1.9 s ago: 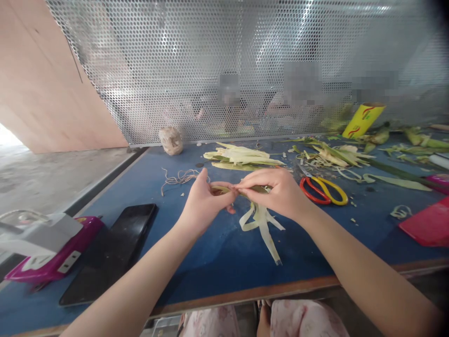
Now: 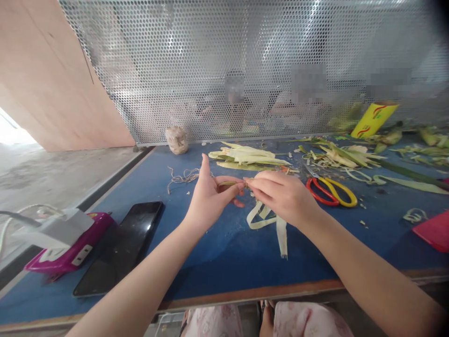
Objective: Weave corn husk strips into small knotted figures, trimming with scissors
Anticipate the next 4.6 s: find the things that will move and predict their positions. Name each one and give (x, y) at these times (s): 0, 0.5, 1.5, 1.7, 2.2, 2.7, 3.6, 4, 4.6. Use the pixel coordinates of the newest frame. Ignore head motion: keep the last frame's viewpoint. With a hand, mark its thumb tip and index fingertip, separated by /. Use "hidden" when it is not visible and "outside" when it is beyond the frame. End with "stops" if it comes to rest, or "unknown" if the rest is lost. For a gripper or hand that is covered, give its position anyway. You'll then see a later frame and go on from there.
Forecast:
knotted corn husk strips: (248, 191) (248, 192) (244, 195) (243, 195) (240, 193) (245, 189) (247, 194) (245, 195) (248, 205)
left hand: (246, 187)/(202, 156) (246, 186)/(213, 160) (238, 190)/(210, 158) (240, 191)/(213, 159) (234, 186)/(208, 161) (239, 178)/(219, 156) (242, 181)/(219, 152) (241, 183)/(216, 151) (237, 191)/(242, 158)
right hand: (255, 188)/(246, 187) (254, 188)/(248, 193) (247, 203)/(249, 209) (247, 205)/(248, 210) (251, 197)/(251, 205) (244, 190)/(256, 190) (247, 188)/(250, 193) (240, 189)/(247, 194) (243, 190)/(245, 197)

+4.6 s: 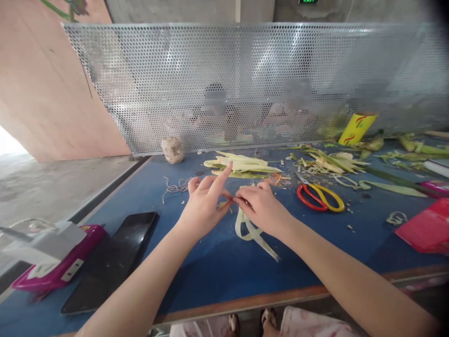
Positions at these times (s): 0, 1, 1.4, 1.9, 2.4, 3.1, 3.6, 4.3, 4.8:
knotted corn husk strips: (241, 213) (237, 198) (240, 200) (240, 206) (243, 204) (241, 203) (240, 206) (246, 224) (252, 229)
left hand: (230, 200)/(234, 168) (232, 188)/(216, 171) (234, 189)/(219, 169) (238, 195)/(223, 171) (239, 197)/(225, 175) (237, 194)/(223, 174) (236, 197)/(222, 171) (240, 219)/(252, 190) (249, 227)/(253, 175)
right hand: (236, 199)/(238, 206) (237, 195)/(236, 187) (237, 192)/(233, 184) (237, 195)/(238, 195) (239, 190)/(232, 197) (239, 189)/(231, 186) (238, 195)/(243, 198) (247, 214)/(250, 213) (252, 229)/(255, 222)

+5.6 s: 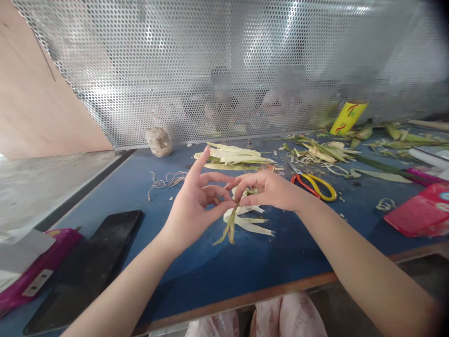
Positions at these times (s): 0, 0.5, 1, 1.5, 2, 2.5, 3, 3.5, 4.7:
knotted corn husk strips: (234, 214) (235, 211) (236, 211) (235, 210) (241, 205) (241, 209) (241, 208) (241, 205) (237, 211)
left hand: (237, 203)/(209, 148) (235, 194)/(211, 160) (235, 196)/(214, 159) (235, 199)/(213, 154) (238, 198)/(218, 167) (234, 198)/(216, 165) (235, 201)/(223, 166) (236, 197)/(219, 165) (233, 204)/(225, 172)
right hand: (239, 206)/(237, 204) (234, 201)/(235, 200) (236, 195)/(236, 197) (236, 195)/(234, 197) (234, 192)/(231, 190) (237, 197)/(234, 197) (237, 194)/(233, 195) (237, 192)/(233, 192) (242, 194)/(235, 198)

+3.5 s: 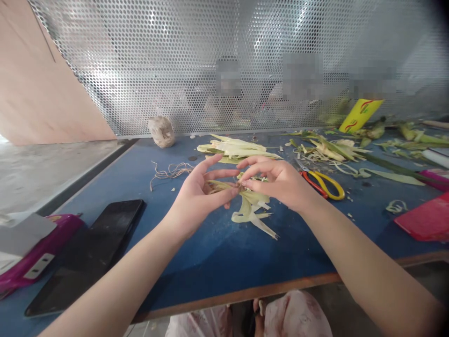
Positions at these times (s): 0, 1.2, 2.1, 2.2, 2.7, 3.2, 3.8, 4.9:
knotted corn husk strips: (247, 198) (242, 205) (231, 197) (232, 196) (231, 195) (234, 192) (239, 192) (243, 204)
left hand: (243, 190)/(225, 156) (239, 197)/(230, 164) (235, 187)/(191, 136) (235, 186)/(193, 135) (234, 189)/(195, 139) (235, 193)/(206, 144) (239, 195)/(202, 136) (255, 206)/(225, 143)
right hand: (243, 185)/(239, 185) (248, 188)/(240, 192) (237, 188)/(229, 187) (237, 188)/(230, 188) (236, 188)/(230, 192) (241, 184)/(239, 189) (245, 181)/(245, 185) (248, 192)/(252, 196)

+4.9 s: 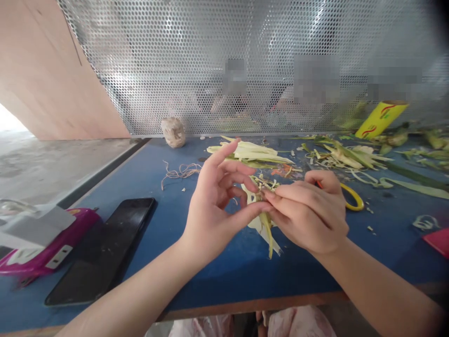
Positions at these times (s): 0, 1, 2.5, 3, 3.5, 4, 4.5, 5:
knotted corn husk strips: (261, 210) (267, 229) (264, 214) (260, 211) (258, 207) (259, 186) (259, 198) (261, 211)
right hand: (264, 198)/(269, 202) (278, 210)/(291, 234) (269, 198)/(274, 210) (267, 199)/(267, 208) (268, 195)/(262, 203) (277, 179)/(273, 184) (267, 191)/(266, 195) (261, 190)/(258, 192)

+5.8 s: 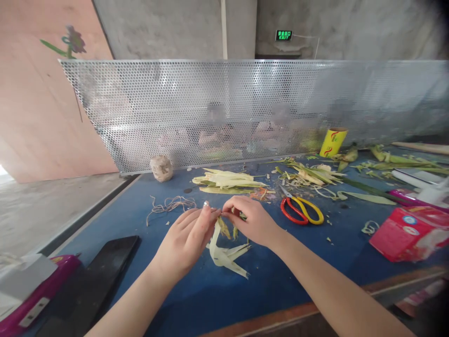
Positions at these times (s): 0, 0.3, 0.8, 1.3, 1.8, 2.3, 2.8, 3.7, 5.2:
knotted corn husk strips: (221, 229) (220, 228) (220, 230) (221, 232) (217, 233) (219, 233) (222, 242) (216, 239) (216, 215)
left hand: (213, 224)/(211, 207) (211, 222)/(204, 202) (212, 222)/(206, 202) (212, 223)/(190, 185) (215, 223)/(188, 183) (213, 223)/(211, 197) (212, 229)/(226, 221) (215, 225)/(208, 196) (206, 209)/(179, 180)
right hand: (224, 214)/(225, 217) (225, 214)/(223, 217) (223, 215)/(223, 218) (223, 223)/(226, 228) (222, 227)/(226, 233) (221, 219)/(225, 225) (222, 219)/(225, 224) (221, 229)/(228, 237) (299, 212)/(299, 206)

